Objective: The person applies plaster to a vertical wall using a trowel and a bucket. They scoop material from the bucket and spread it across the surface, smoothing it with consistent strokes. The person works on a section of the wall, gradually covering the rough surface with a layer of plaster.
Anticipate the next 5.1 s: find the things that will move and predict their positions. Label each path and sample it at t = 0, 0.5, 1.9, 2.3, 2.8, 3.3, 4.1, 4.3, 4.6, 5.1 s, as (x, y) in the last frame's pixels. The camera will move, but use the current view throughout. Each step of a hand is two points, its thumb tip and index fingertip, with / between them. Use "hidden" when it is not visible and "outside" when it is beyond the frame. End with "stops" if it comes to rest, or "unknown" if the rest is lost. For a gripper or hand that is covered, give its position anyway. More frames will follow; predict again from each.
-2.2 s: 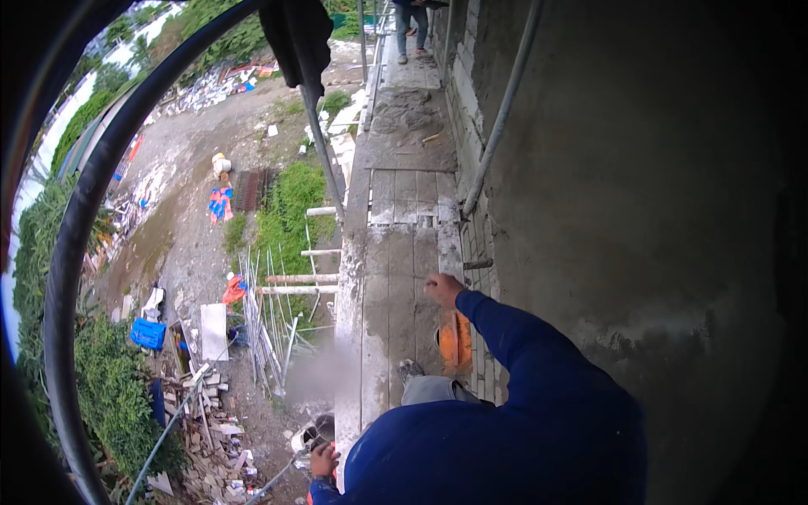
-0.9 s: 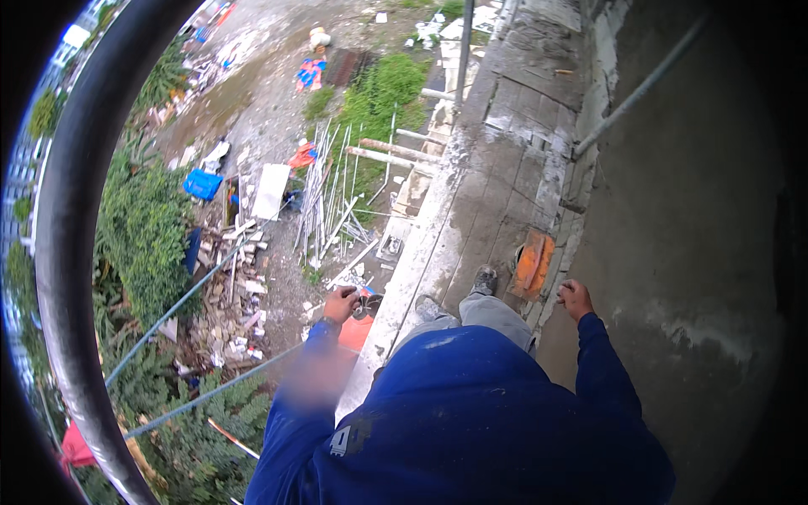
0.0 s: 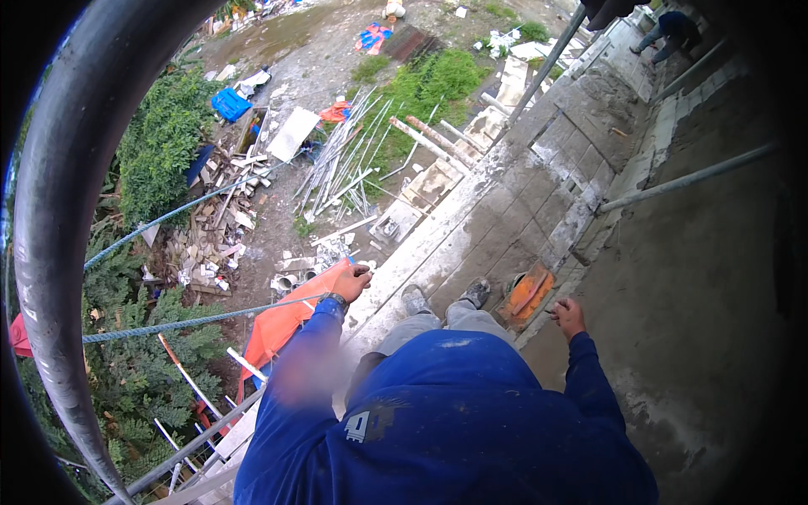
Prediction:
left hand: (370, 274)/(367, 270) (291, 246)/(319, 236) (421, 257)/(415, 245) (605, 295)/(625, 287) (654, 343)/(664, 354) (664, 293)/(670, 310) (627, 292)/(633, 305) (578, 246)/(580, 245) (555, 255)/(552, 249) (548, 251)/(547, 250)
right hand: (556, 303)/(555, 302) (546, 274)/(535, 280) (559, 300)/(556, 302) (596, 314)/(593, 315) (551, 370)/(546, 370) (579, 347)/(574, 348) (546, 347)/(540, 348) (523, 352)/(516, 353) (503, 361)/(495, 361) (510, 380)/(504, 379)

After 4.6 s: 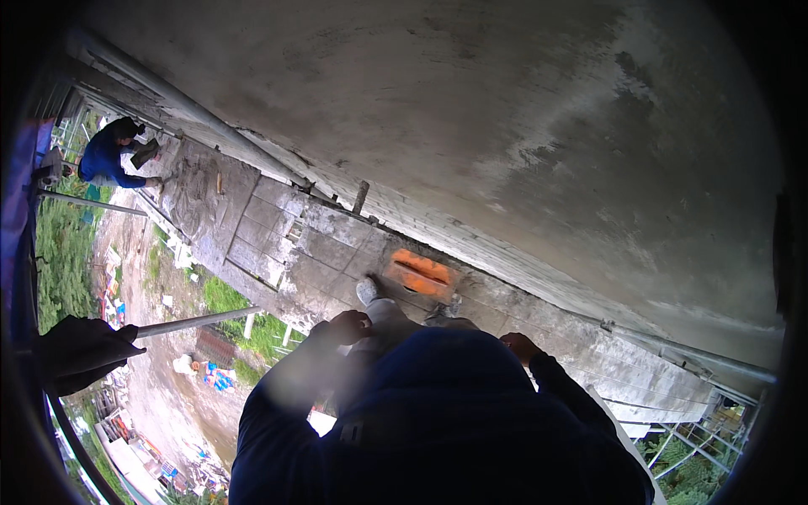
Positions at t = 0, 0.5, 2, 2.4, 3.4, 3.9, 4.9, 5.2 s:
orange plastering float: (420, 274) (420, 274) (443, 244) (450, 240) (377, 246) (376, 253) stops
small dark green bucket: hidden hidden (418, 275) (415, 275) (302, 242) stops
teal sponge: hidden hidden hidden hidden hidden hidden (337, 229) (363, 214)
left hand: (374, 334)/(368, 328) (372, 334)/(371, 332) (393, 254)/(393, 249) (404, 265)/(406, 261) (289, 248)/(284, 245) (321, 249)/(320, 243) (333, 238)/(334, 225) (365, 226)/(359, 209)
right hand: (495, 352)/(497, 348) (513, 360)/(513, 361) (450, 247)/(452, 238) (452, 241)/(453, 233) (376, 249)/(374, 241) (379, 247)/(384, 243) (334, 218)/(329, 220) (362, 211)/(357, 208)

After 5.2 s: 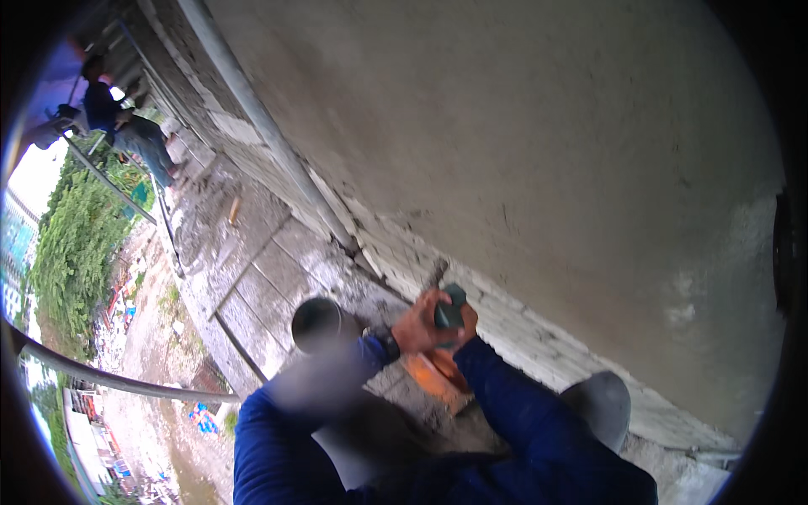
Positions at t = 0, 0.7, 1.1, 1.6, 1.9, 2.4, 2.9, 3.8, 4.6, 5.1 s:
orange plastering float: (438, 376) (444, 373) (422, 340) (437, 344) (437, 359) (456, 331) (474, 358) (498, 340) (520, 352) (527, 348)
teal sponge: (449, 311) (410, 339) (430, 339) (442, 335) (444, 331) (445, 330) (449, 319) (413, 325) (512, 255) (477, 249)
left hand: (456, 334)/(449, 299) (413, 351)/(412, 332) (432, 355)/(432, 336) (445, 345)/(439, 331) (445, 338)/(444, 314) (449, 340)/(456, 319) (448, 328)/(454, 308) (417, 341)/(419, 326) (505, 266)/(510, 249) (475, 255)/(471, 243)
right hand: (445, 304)/(436, 299) (428, 375)/(433, 365) (433, 310)/(413, 314) (452, 305)/(434, 305) (447, 307)/(434, 305) (459, 303)/(453, 306) (471, 314)/(461, 316) (491, 346)/(481, 334) (514, 359)/(506, 352) (522, 359)/(513, 348)

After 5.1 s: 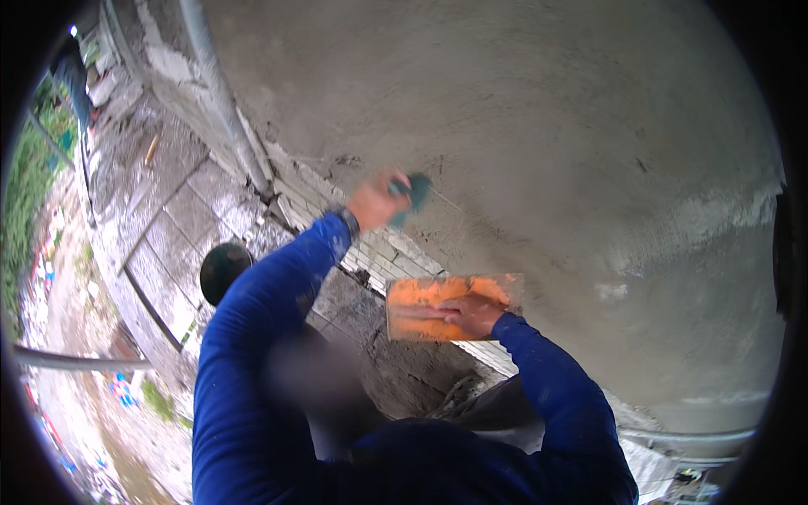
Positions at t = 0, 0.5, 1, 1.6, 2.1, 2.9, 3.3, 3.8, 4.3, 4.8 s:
orange plastering float: (452, 308) (581, 173) (459, 179) (443, 161) (476, 169) (437, 185) (521, 237) (499, 254) (461, 245) (426, 212)
teal sponge: (409, 196) (256, 238) (252, 257) stops
left hand: (407, 201)/(404, 189) (263, 249)/(254, 236) (261, 270)/(252, 256) stops
right hand: (447, 319)/(437, 307) (580, 217)/(590, 196) (450, 207)/(454, 186) (433, 190)/(435, 165) (476, 193)/(468, 164) (426, 207)/(430, 190) (520, 260)/(509, 238) (480, 280)/(473, 263) (437, 268)/(443, 250) (411, 236)/(410, 220)

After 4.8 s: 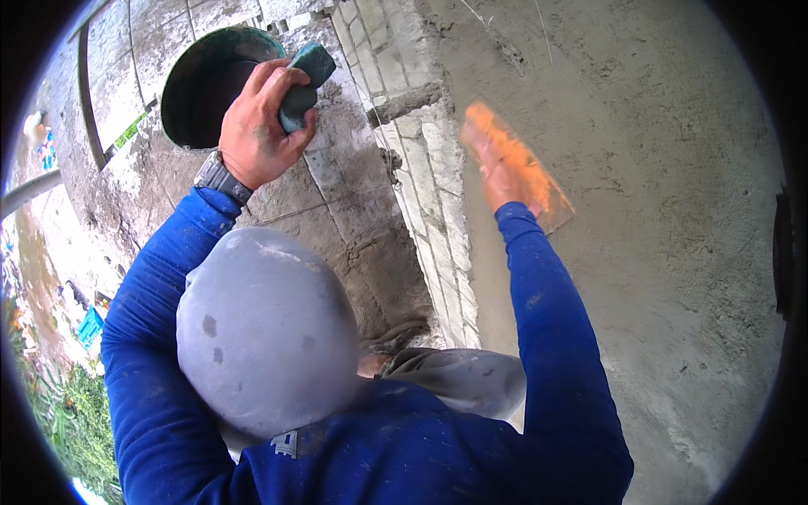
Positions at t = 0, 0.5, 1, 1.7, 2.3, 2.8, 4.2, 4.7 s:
orange plastering float: (516, 167) (539, 189) (530, 266) (536, 278) (549, 196) (562, 249) (608, 181) (612, 119)
teal sponge: (304, 83) (303, 87) (320, 95) (309, 82) (306, 81) (299, 87) (304, 83) (305, 82)
left hand: (305, 114)/(304, 82) (305, 113)/(302, 82) (323, 133)/(322, 96) (319, 118)/(313, 81) (308, 112)/(304, 80) (301, 119)/(296, 86) (304, 119)/(303, 83) (306, 116)/(304, 84)
right hand: (484, 173)/(491, 154) (514, 191)/(519, 171) (491, 212)/(492, 193) (520, 267)/(526, 248) (519, 202)/(531, 181) (538, 263)/(549, 236) (578, 188)/(580, 163) (583, 119)/(586, 117)

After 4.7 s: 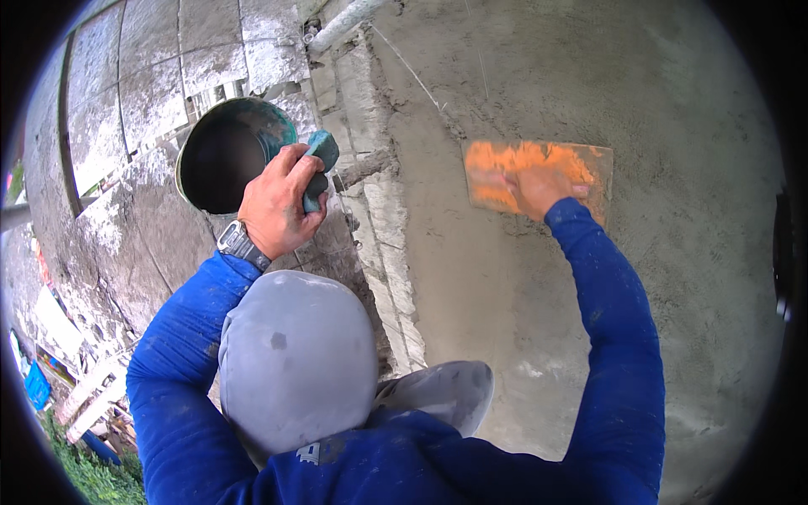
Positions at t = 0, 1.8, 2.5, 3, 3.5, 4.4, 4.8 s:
orange plastering float: (538, 181) (561, 191) (536, 300) (456, 347) (454, 318) (438, 318) (444, 330)
teal sponge: (318, 165) (306, 165) (221, 149) (188, 119) (160, 93) outside (447, 19)
left hand: (316, 195)/(319, 168) (300, 192)/(304, 163) (231, 157)/(238, 132) (224, 142)/(224, 143) (146, 76)/(146, 71) outside (443, 5)/outside
right hand: (515, 183)/(517, 180) (551, 204)/(556, 202) (514, 316)/(534, 305) (453, 357)/(452, 343) (450, 329)/(447, 311) (443, 335)/(440, 320) (440, 337)/(438, 321)

